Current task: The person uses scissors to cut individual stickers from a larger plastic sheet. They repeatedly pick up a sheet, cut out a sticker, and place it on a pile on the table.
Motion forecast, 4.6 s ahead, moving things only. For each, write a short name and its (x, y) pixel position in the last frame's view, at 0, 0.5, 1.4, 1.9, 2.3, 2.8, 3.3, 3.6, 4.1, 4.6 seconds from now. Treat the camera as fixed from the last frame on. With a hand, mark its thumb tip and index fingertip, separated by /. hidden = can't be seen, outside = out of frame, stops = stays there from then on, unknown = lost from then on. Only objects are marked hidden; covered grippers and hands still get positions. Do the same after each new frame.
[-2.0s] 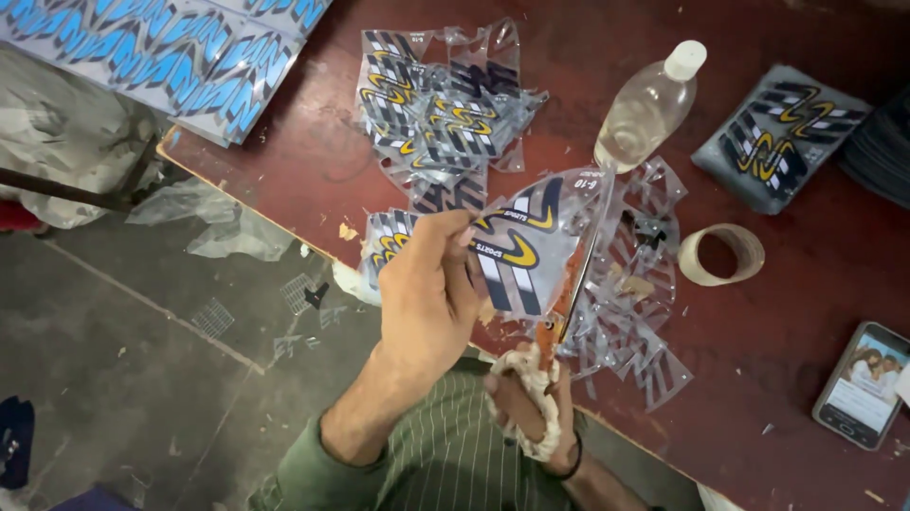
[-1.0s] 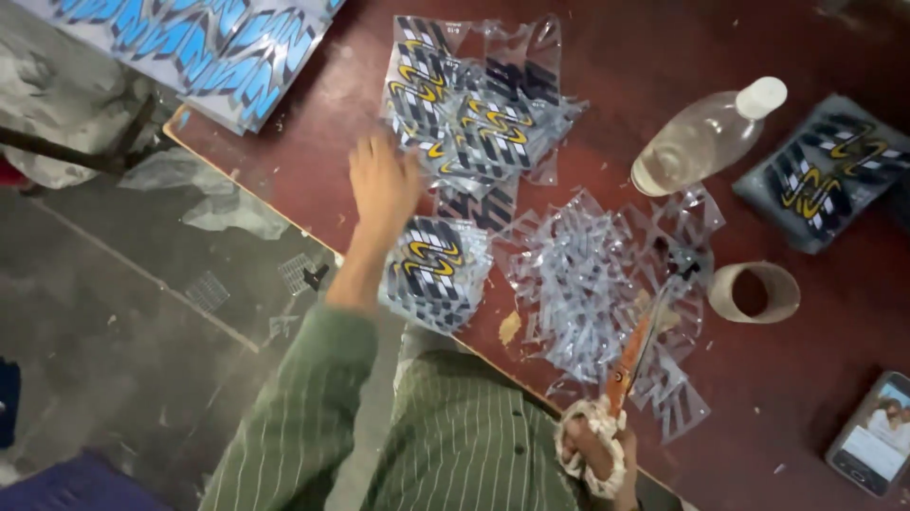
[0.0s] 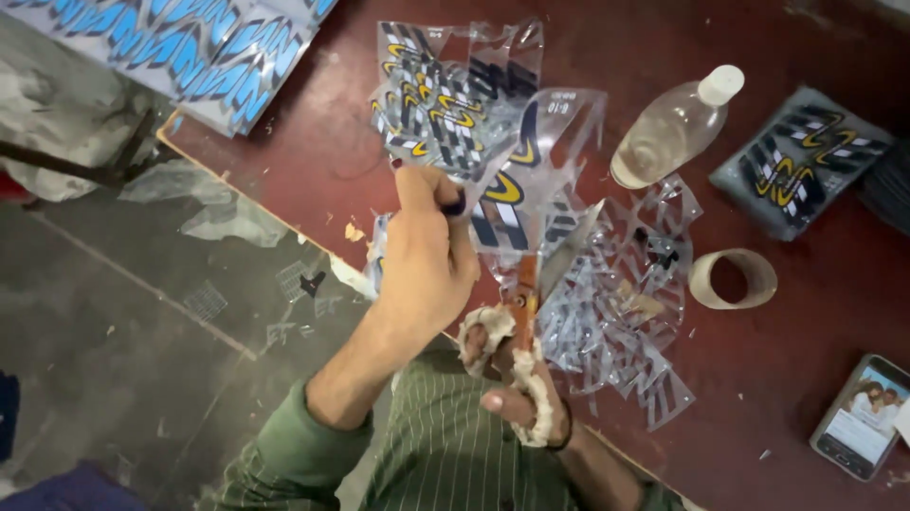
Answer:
orange scissors with cloth-wrapped handles: (525, 304) (546, 343) (617, 369) (628, 400) (561, 373) (545, 335) (568, 345) (586, 348) (603, 369) (641, 400)
striped sports sticker on clear plastic: (515, 177) (563, 273) (425, 275) (398, 262) (398, 262) (398, 262) (398, 262) (398, 262) hidden hidden
striped sports sticker on clear plastic: hidden hidden (533, 245) (561, 240) (552, 151) (517, 225) (529, 274) (525, 304) (408, 269) (436, 251)
left hand: (449, 213)/(438, 187) (468, 272)/(464, 247) (421, 285)/(396, 277) (545, 260)/(542, 231) (500, 150)/(508, 123) (474, 207)/(475, 176) (484, 251)/(485, 234) (487, 282)/(491, 269) (395, 259)/(379, 230) (473, 149)/(442, 124)
right hand: (485, 406)/(477, 340) (496, 400)/(497, 371) (567, 412)/(556, 405) (593, 439)/(576, 436) (540, 443)/(534, 412) (539, 371)/(509, 363) (546, 395)/(511, 358) (536, 397)/(545, 342) (568, 415)/(551, 422) (585, 432)/(582, 441)

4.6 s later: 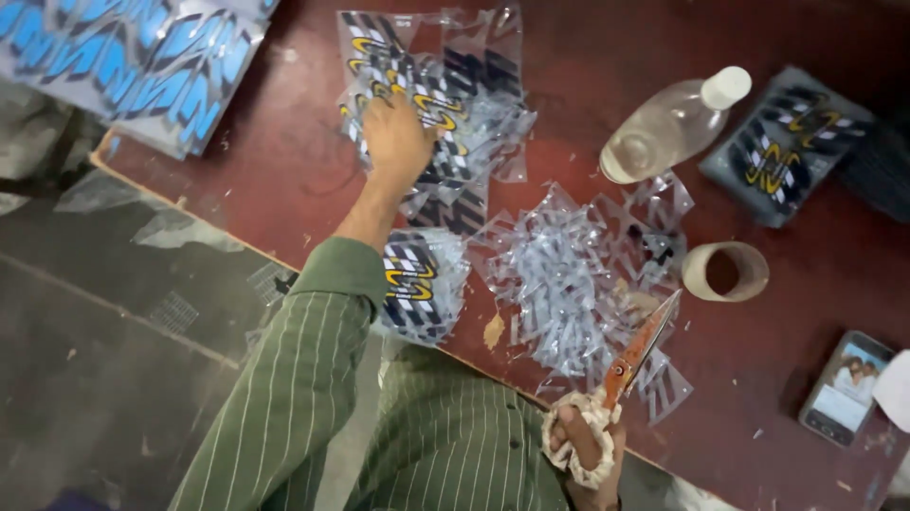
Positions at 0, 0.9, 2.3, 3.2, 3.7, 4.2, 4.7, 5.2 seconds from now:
orange scissors with cloth-wrapped handles: (621, 373) (475, 324) (546, 316) (596, 383) (560, 347) (471, 331) (491, 330) (528, 349)
striped sports sticker on clear plastic: (431, 121) (438, 174) (473, 302) (402, 267) stops
striped sports sticker on clear plastic: (481, 71) (481, 71) (481, 71) (487, 57) (485, 19) (435, 137) (447, 220) (476, 280)
left hand: (436, 125)/(401, 100) (401, 188)/(388, 169) (433, 305)/(427, 286) (477, 91)/(467, 55) (436, 2)/outside (376, 148)/(371, 113) (388, 218)/(381, 189) (422, 264)/(418, 242)
right hand: (568, 409)/(566, 418) (454, 428)/(439, 363) (532, 355)/(511, 354) (539, 420)/(553, 421) (512, 380)/(519, 379) (468, 454)/(443, 374) (452, 404)/(470, 363) (502, 401)/(483, 345)

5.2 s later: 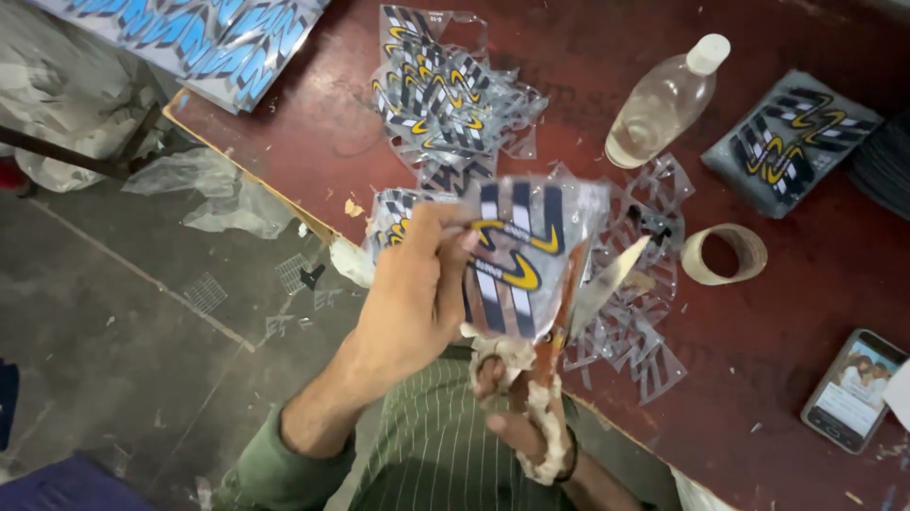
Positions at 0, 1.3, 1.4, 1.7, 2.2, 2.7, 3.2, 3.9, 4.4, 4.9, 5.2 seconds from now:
orange scissors with cloth-wrapped handles: (553, 341) (588, 341) (587, 350) (534, 320) (495, 300) (549, 326) (520, 318) (530, 336) (558, 327) (610, 355) (614, 374)
striped sports sticker on clear plastic: (515, 255) (427, 247) (427, 247) (427, 247) (427, 247) (427, 247) (427, 247) (427, 247) (427, 247) hidden hidden
striped sports sticker on clear plastic: (458, 97) (472, 100) (473, 100) (479, 103) (428, 169) (426, 157) (456, 184) (466, 229) (459, 264) (402, 184) (402, 184)
left hand: (464, 238)/(463, 216) (464, 107)/(431, 66) (460, 94)/(448, 72) (456, 88)/(456, 71) (400, 180)/(387, 158) (387, 176)/(378, 164) (417, 197)/(408, 180) (431, 234)/(425, 215) (427, 260)/(425, 246) (424, 149)/(398, 131) (448, 122)/(427, 103)
right hand: (525, 388)/(509, 334) (564, 381)/(554, 389) (561, 389)/(556, 396) (504, 376)/(517, 361) (458, 348)/(526, 329) (539, 380)/(517, 363) (516, 388)/(486, 342) (502, 393)/(501, 382) (545, 375)/(531, 361) (568, 402)/(566, 404) (570, 401)/(567, 403)

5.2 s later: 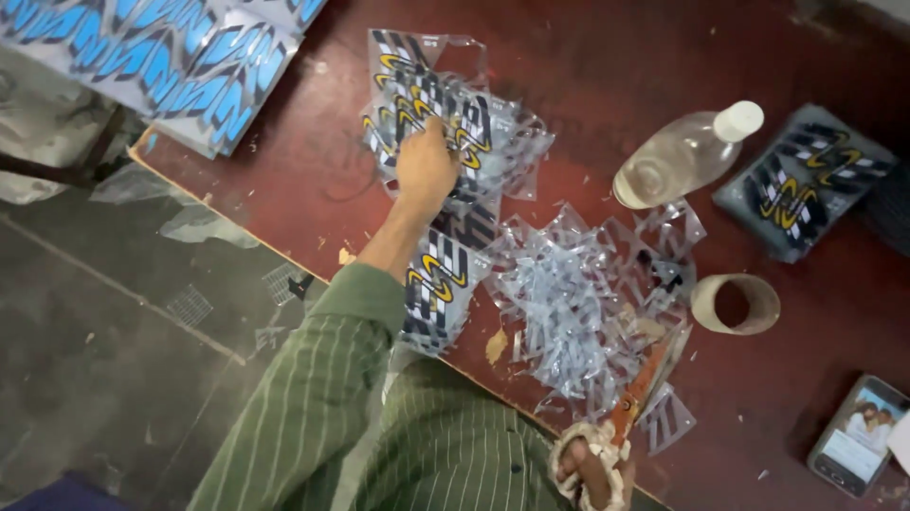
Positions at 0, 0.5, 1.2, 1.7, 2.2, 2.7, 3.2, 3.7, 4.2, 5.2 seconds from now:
orange scissors with cloth-wrapped handles: (628, 407) (602, 378) (612, 395) (535, 348) (556, 353) (590, 361) (587, 353) (610, 377) (602, 388) (543, 341)
striped sports sticker on clear plastic: (462, 128) (449, 137) (432, 109) (541, 193) (546, 257) (547, 308) (523, 325) (409, 275) (424, 282) (424, 282)
striped sports sticker on clear plastic: hidden hidden hidden hidden (436, 172) (436, 172) (436, 172) (436, 172) (465, 132) (548, 279)
left hand: (459, 150)/(437, 131) (425, 164)/(431, 106) (414, 121)/(410, 109) (462, 168)/(455, 149) (468, 231)/(456, 214) (477, 282)/(471, 262) (469, 304)/(464, 291) (373, 271)/(363, 248) (458, 142)/(436, 128) (483, 246)/(473, 232)
right hand: (584, 435)/(580, 436) (563, 429)/(570, 412) (567, 441)/(566, 432) (494, 444)/(497, 379) (518, 415)/(512, 363) (534, 462)/(541, 374) (537, 431)/(534, 381) (556, 415)/(552, 424) (562, 428)/(561, 417) (494, 407)/(504, 395)

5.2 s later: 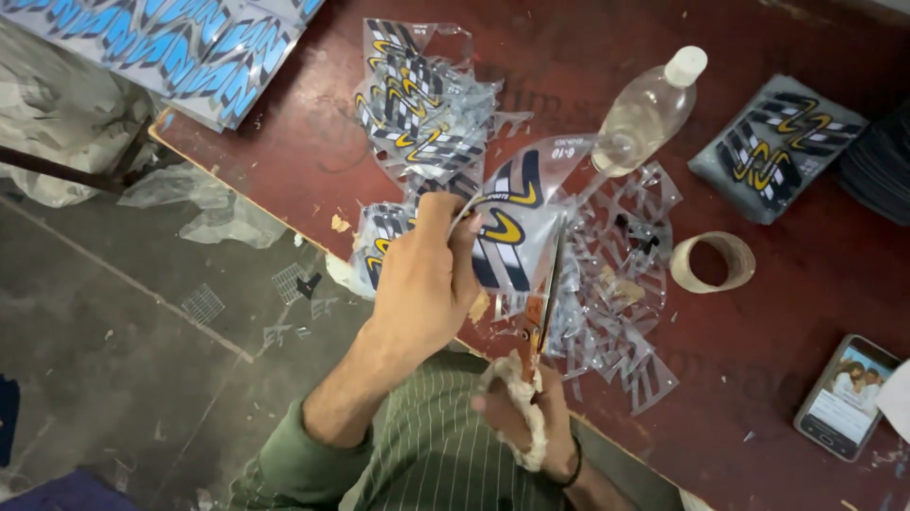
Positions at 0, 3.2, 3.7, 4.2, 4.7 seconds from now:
orange scissors with cloth-wrapped handles: (536, 326) (598, 357) (564, 355) (557, 354) (537, 315)
striped sports sticker on clear plastic: (506, 220) (403, 255) stops
striped sports sticker on clear plastic: hidden (352, 33) (390, 76) (433, 11) (438, 166)
left hand: (470, 225)/(460, 212) (322, 59)/(303, 26) (347, 65)/(360, 68) (384, 35)/(387, 27) (381, 194)/(379, 188)
right hand: (488, 391)/(498, 380) (575, 433)/(549, 419) (549, 413)/(549, 391) (542, 397)/(529, 396) (493, 383)/(551, 348)

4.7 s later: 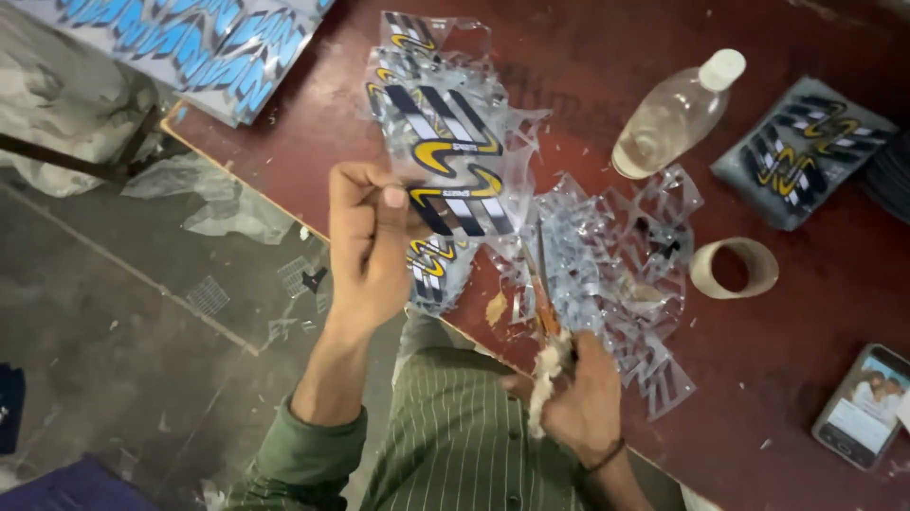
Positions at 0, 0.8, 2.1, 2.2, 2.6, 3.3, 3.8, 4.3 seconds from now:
orange scissors with cloth-wrapped handles: (547, 315) (548, 333) (536, 339) (527, 348) (540, 354) (550, 363) (573, 350) (611, 361)
striped sports sticker on clear plastic: (452, 163) (478, 208) (478, 211) (472, 208) (487, 243) (491, 303) (502, 318) (427, 265)
left hand: (395, 192)/(392, 186) (464, 237)/(449, 185) (476, 237)/(455, 220) (470, 237)/(448, 218) (480, 271)/(458, 218) (486, 333)/(492, 206) (492, 346)/(507, 232) (416, 282)/(417, 203)
right hand: (503, 382)/(561, 348) (519, 382)/(531, 372) (518, 403)/(506, 380) (507, 406)/(510, 397) (504, 402)/(521, 386) (525, 447)/(509, 349) (559, 408)/(553, 372) (583, 401)/(579, 404)

